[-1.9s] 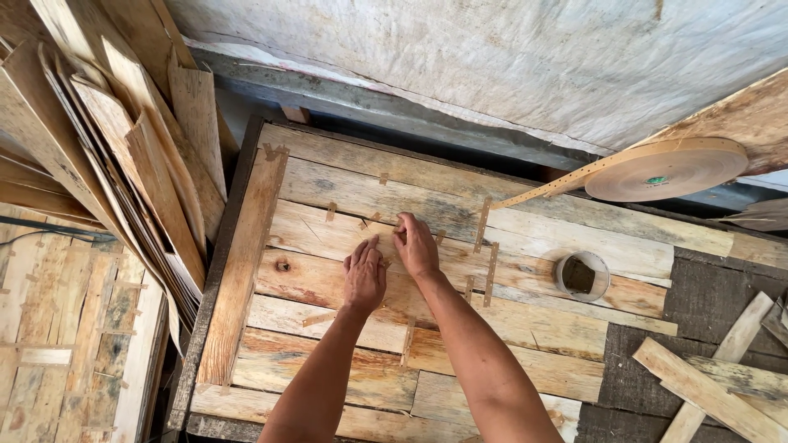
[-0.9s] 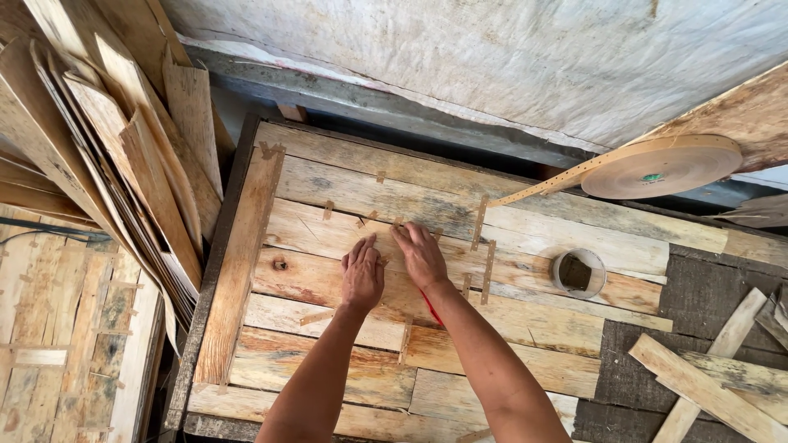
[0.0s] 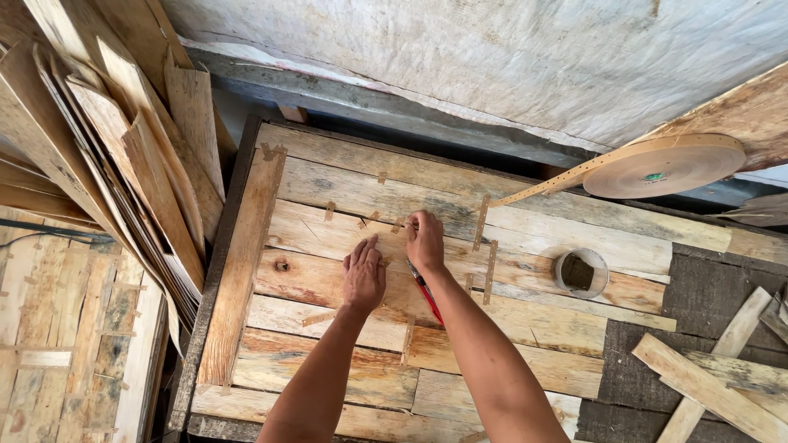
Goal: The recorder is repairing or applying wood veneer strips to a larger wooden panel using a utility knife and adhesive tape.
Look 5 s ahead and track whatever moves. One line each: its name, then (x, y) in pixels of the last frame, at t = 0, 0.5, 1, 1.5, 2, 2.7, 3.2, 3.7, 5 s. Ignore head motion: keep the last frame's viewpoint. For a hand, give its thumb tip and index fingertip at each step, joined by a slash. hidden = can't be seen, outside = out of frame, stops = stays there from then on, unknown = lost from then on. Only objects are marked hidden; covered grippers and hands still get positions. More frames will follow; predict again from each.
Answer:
long strip of brown paper tape: (319, 319) (319, 319) (319, 319) (319, 319) (319, 319) (323, 311) (357, 289) (347, 318) (347, 318)
left hand: (380, 262)/(379, 257) (382, 264)/(380, 259) (383, 264)/(383, 260) (384, 266)/(382, 260) (383, 268)/(382, 261) (385, 275)/(384, 269) (333, 235)/(332, 225) (336, 235)/(336, 222) (339, 229)/(338, 218)
right hand: (407, 225)/(412, 219) (394, 226)/(413, 219) (394, 229)/(411, 224) (394, 231)/(414, 221) (393, 221)/(414, 225) (409, 240)/(409, 234) (371, 245)/(369, 237) (351, 197)/(360, 196) (340, 191)/(366, 204)

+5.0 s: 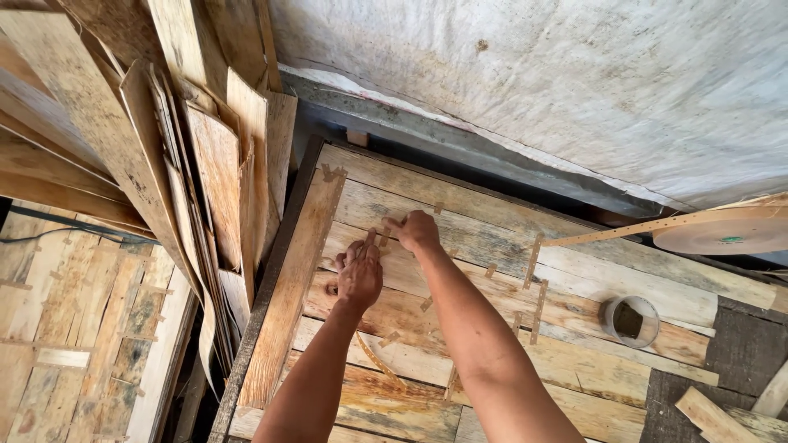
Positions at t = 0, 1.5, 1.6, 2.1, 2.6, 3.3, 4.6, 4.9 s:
right hand: (380, 222)/(404, 237) (385, 239)/(407, 233) (385, 238)/(405, 230) (384, 240)/(405, 232) (383, 230)/(406, 234) stops

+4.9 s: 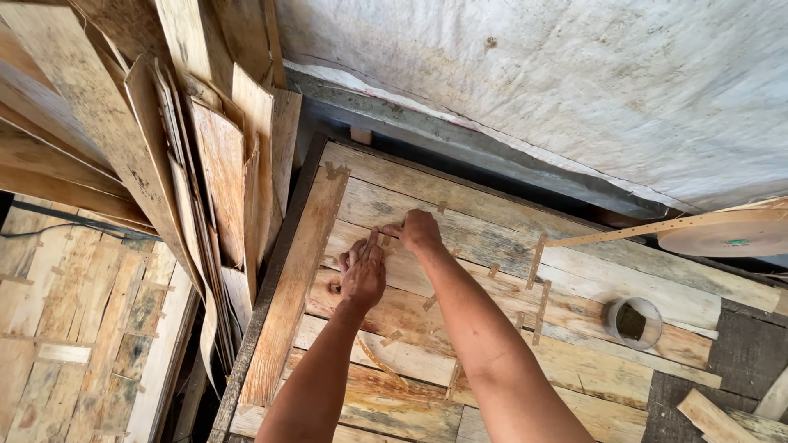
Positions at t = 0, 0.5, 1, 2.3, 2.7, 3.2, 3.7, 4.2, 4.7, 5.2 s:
long strip of brown paper tape: (377, 358) (377, 358) (377, 358) (377, 358) (377, 358) (378, 376) (386, 391) (369, 384) (405, 377) (418, 382)
left hand: (381, 262)/(381, 249) (381, 264)/(380, 253) (380, 264)/(378, 255) (467, 430)/(472, 408) outside/(490, 430) outside outside outside (507, 435)/(506, 432) outside/(544, 437)
right hand: (380, 231)/(407, 235) (388, 217)/(404, 236) (399, 225)/(405, 235) (471, 412)/(464, 411) (501, 428)/(494, 420) outside/(506, 441) outside outside outside/(558, 435) outside/(553, 429)

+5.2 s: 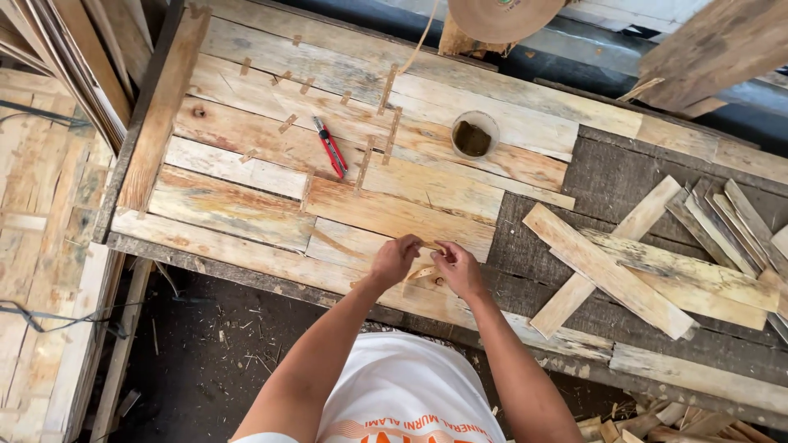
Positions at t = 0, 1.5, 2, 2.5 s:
long strip of brown paper tape: (351, 251) hidden (504, 159) (492, 150)
left hand: (416, 247)/(419, 243) (450, 205)/(449, 211) (456, 173)/(452, 186) (453, 163)/(450, 177)
right hand: (433, 255)/(435, 244) (477, 184)/(474, 187) (476, 153)/(479, 150) (458, 157)/(488, 152)

